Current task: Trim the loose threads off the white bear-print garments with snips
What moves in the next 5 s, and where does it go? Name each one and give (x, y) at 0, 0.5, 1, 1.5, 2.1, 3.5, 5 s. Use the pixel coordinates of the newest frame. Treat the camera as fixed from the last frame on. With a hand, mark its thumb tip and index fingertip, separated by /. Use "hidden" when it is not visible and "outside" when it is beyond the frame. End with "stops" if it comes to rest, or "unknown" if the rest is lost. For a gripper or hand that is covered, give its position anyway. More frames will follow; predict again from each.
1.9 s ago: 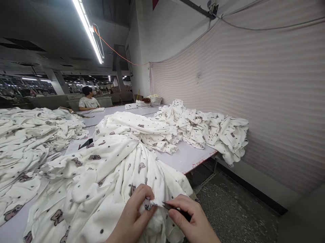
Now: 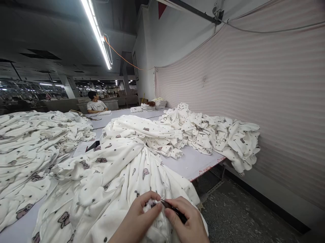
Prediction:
black thread snips: (174, 210) (176, 203) (196, 224) (191, 220) (164, 232) (160, 223) (174, 216)
white bear-print garment: (151, 206) (153, 210) (118, 216) (137, 225) (138, 222) (138, 217) (145, 212)
right hand: (166, 208)/(163, 202) (167, 202)/(165, 201) (188, 218)/(188, 211) (182, 215)/(187, 229) (155, 239)/(157, 227) (159, 220)/(155, 209) (163, 214)/(160, 208)

